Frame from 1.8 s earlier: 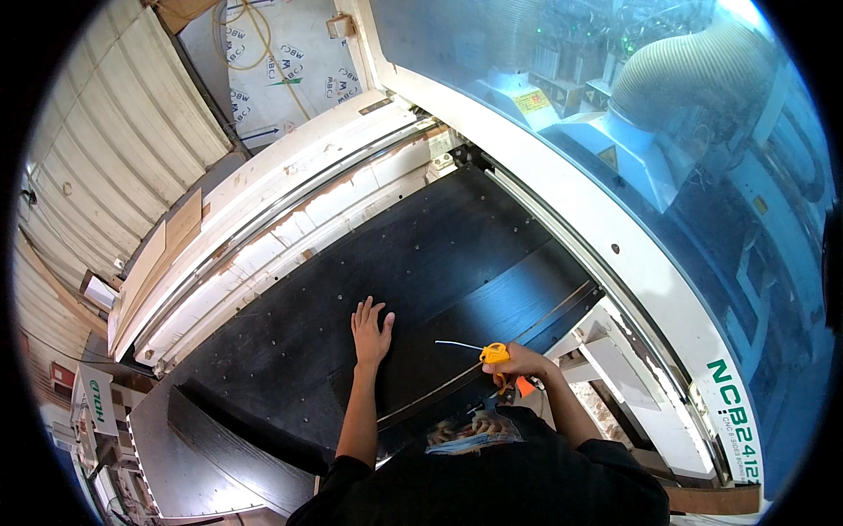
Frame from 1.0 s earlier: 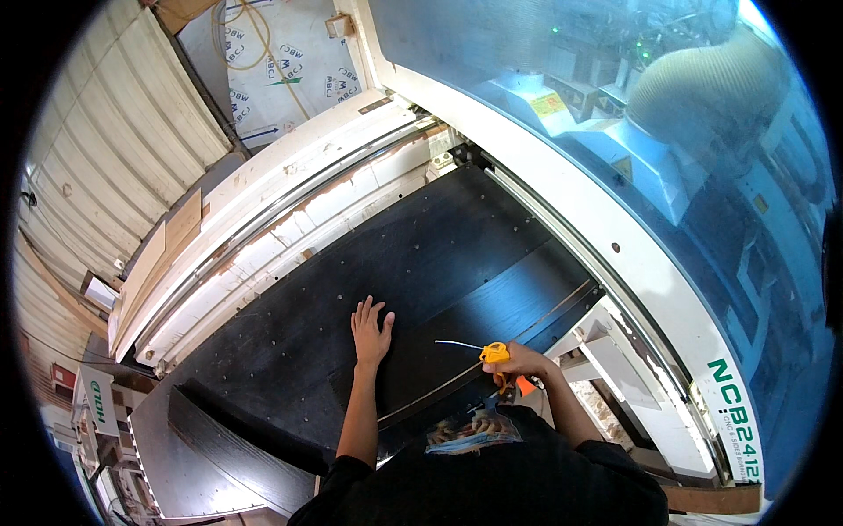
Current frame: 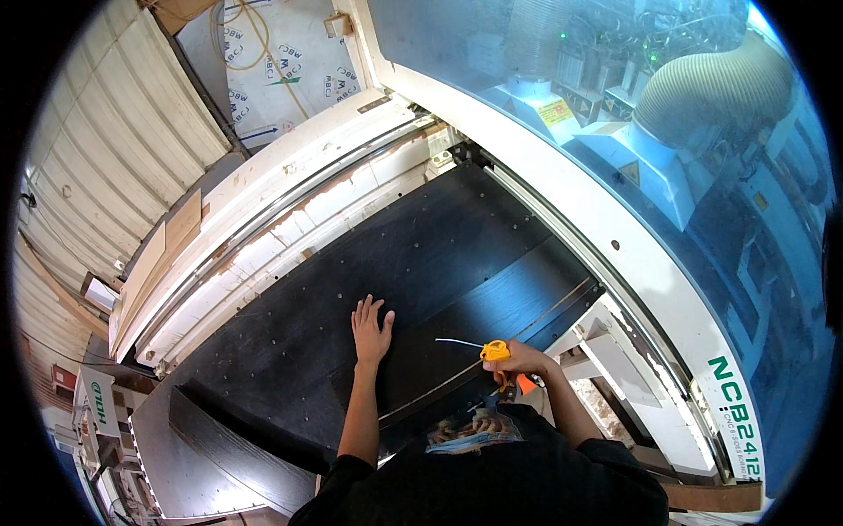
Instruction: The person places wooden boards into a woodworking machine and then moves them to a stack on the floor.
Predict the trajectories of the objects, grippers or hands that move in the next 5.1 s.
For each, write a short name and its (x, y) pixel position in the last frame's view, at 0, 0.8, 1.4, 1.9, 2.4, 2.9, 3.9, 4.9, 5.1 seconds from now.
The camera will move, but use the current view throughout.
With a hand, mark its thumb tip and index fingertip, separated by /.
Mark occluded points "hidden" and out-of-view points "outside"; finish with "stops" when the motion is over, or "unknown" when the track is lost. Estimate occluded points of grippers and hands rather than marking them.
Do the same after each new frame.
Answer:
yellow air blow gun: (495, 351) (495, 351) (495, 351) (495, 351) (495, 351) (496, 351) (592, 314) (533, 306) (512, 326)
black grooved wooden board: hidden (484, 162) (484, 162) (484, 162) (484, 162) (484, 162) (484, 162) (484, 162) (411, 208)
left hand: (392, 313)/(380, 301) (393, 313)/(380, 301) (392, 313)/(377, 299) (391, 313)/(377, 299) (392, 313)/(378, 299) (392, 313)/(378, 299) (392, 315)/(376, 299) (396, 222)/(383, 212) (399, 209)/(382, 197)
right hand: (485, 368)/(492, 368) (484, 368)/(493, 365) (485, 368)/(493, 367) (485, 368)/(491, 367) (485, 368)/(491, 367) (484, 368)/(491, 368) (576, 315)/(585, 321) (517, 308)/(529, 310) (496, 330)/(510, 334)

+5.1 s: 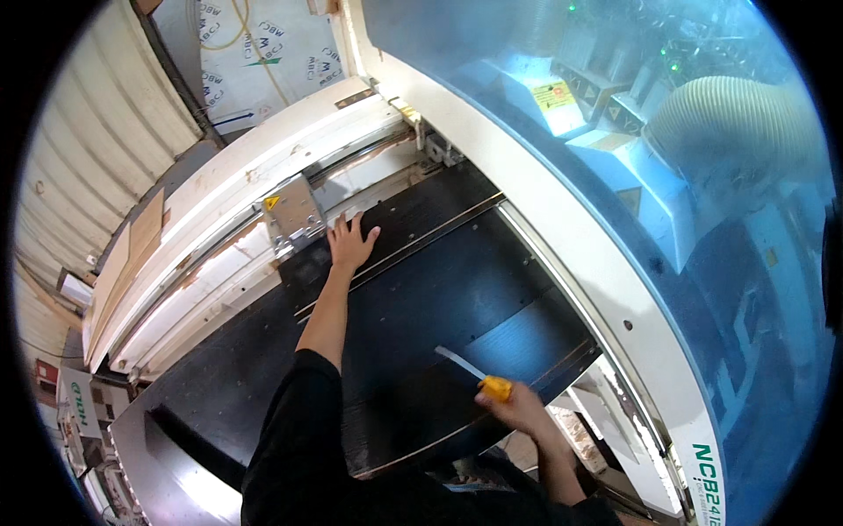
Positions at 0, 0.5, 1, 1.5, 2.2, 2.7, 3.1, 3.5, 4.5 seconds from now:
yellow air blow gun: (497, 388) (531, 345) (496, 407) (619, 410) hidden hidden hidden hidden hidden
black grooved wooden board: (389, 234) (386, 294) (392, 317) (384, 329) (356, 351) (354, 371) (308, 451) (234, 495) (214, 501)
left hand: (375, 230)/(357, 212) (374, 299)/(356, 272) (364, 324)/(348, 298) (363, 340)/(346, 314) (301, 417)/(270, 409) (262, 427)/(252, 428) (233, 489)/(228, 493) (251, 495)/(228, 499) (254, 513)/(240, 524)
right hand: (478, 396)/(493, 392) (515, 349)/(534, 349) (482, 407)/(501, 399) (612, 400)/(622, 396) (482, 287)/(493, 264) (494, 266)/(510, 261) (447, 326)/(462, 312) (352, 471)/(352, 467) (376, 467)/(374, 466)

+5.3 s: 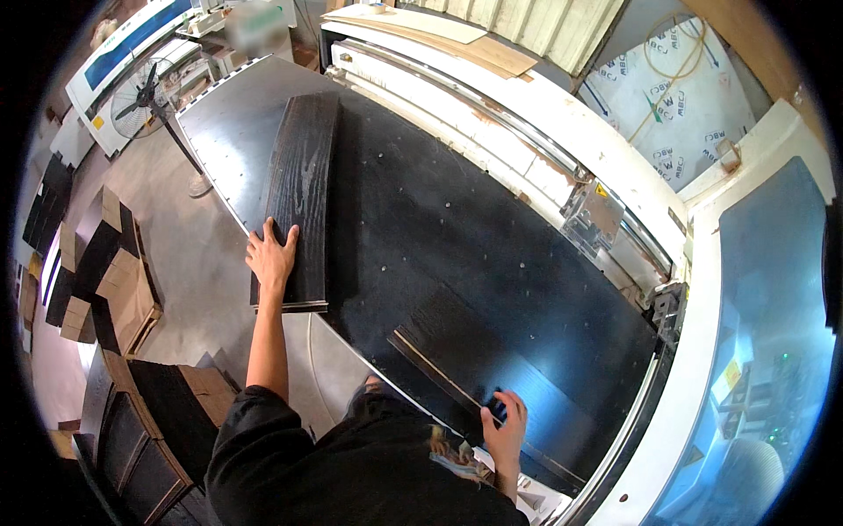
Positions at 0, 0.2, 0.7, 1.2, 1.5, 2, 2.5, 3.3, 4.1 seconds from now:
black grooved wooden board: (498, 381) (495, 385) (565, 362) (610, 303) (611, 303) (620, 299) (613, 297) (606, 293) (606, 296)
left hand: (295, 228)/(268, 219) (296, 227)/(269, 216) (458, 286)/(467, 254) (519, 270)/(529, 256) (522, 267)/(530, 256) (544, 276)/(551, 263) (548, 279)/(556, 264) (551, 278)/(554, 241) (551, 278)/(547, 240)
right hand: (486, 411)/(498, 396) (485, 431)/(502, 409) (522, 375)/(537, 354) (590, 325)/(603, 314) (591, 327)/(612, 323) (605, 331)/(628, 341) (598, 329)/(627, 337) (599, 329)/(630, 338) (599, 331)/(631, 343)

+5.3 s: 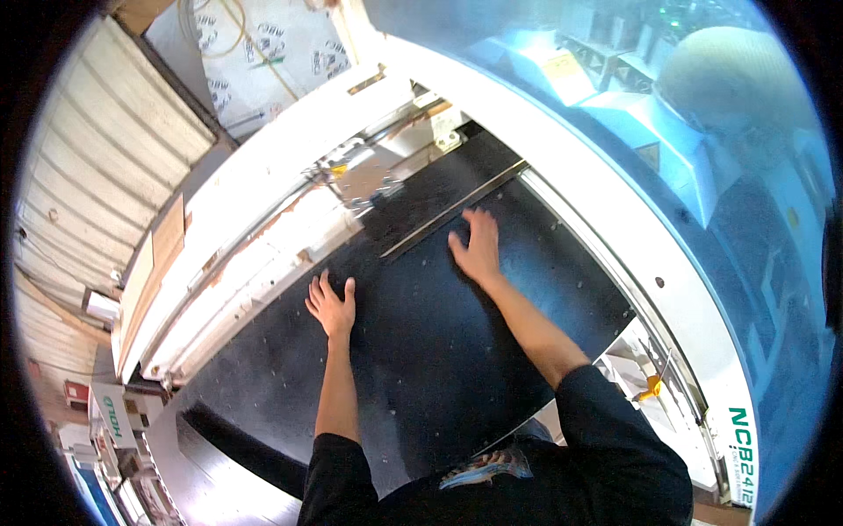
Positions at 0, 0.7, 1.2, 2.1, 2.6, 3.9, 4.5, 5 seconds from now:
left hand: (352, 282)/(324, 272) (345, 270)/(322, 262) (351, 252)/(332, 247) (438, 369)/(423, 344) (515, 388)/(505, 360) outside outside outside
right hand: (453, 239)/(467, 214) (496, 363)/(495, 346) (530, 482)/(534, 479) outside outside outside outside outside

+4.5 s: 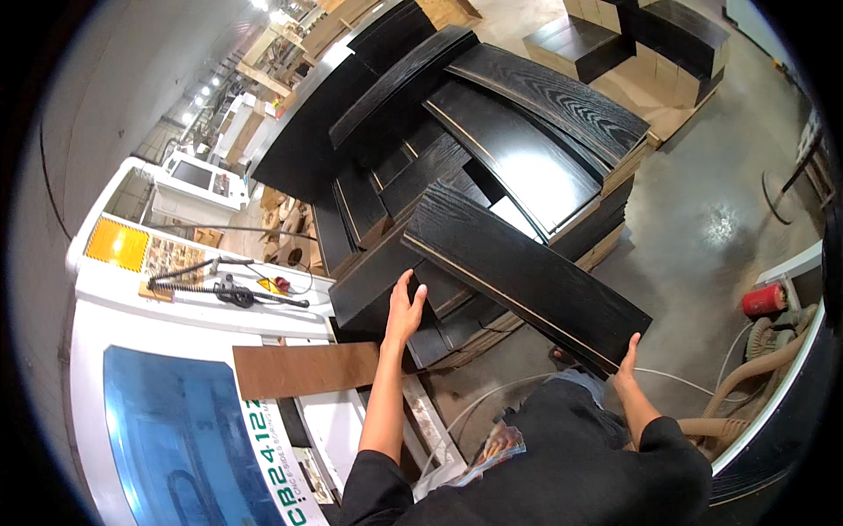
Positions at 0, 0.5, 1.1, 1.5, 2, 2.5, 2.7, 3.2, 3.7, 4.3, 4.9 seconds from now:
bundle of black wooden boards: (524, 276) (530, 274) (489, 355) (449, 462) outside outside outside outside outside outside outside
left hand: (423, 288)/(408, 272) (423, 235)/(412, 224) (388, 406)/(382, 406) outside outside outside outside outside outside outside outside
right hand: (638, 333)/(626, 336) (651, 325)/(641, 329) (631, 290)/(622, 297) (522, 327)/(532, 331) (433, 444)/(451, 431) (415, 467)/(429, 452) (409, 470)/(424, 456) (405, 504)/(421, 492) outside outside outside

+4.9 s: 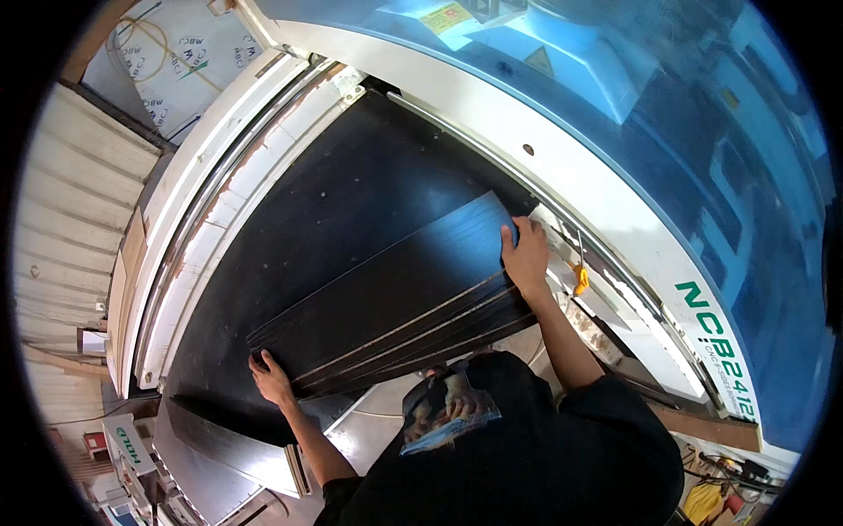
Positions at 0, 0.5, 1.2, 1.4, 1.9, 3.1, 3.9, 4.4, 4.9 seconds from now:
yellow air blow gun: (581, 279) (581, 279) (581, 279) (581, 279) (581, 279) (581, 279) (545, 272) (565, 308) (489, 326)
bundle of black wooden boards: (398, 300) (401, 307) (397, 295) (397, 287) (398, 281) (395, 281) (394, 289) (388, 296) (385, 298)
left hand: (264, 352)/(249, 355) (262, 344)/(247, 346) (273, 358)/(257, 362) (280, 364)/(262, 370) (279, 363)/(262, 372) (361, 262)/(348, 253) (363, 258)/(354, 256) (363, 256)/(356, 253) (373, 251)/(364, 250)
right hand: (506, 229)/(516, 223) (528, 265)/(539, 251) (505, 273)/(525, 254) (488, 264)/(517, 244) (453, 277)/(498, 244) (486, 299)/(503, 271) (534, 277)/(541, 286) (553, 314)/(554, 323) (474, 336)/(488, 340)

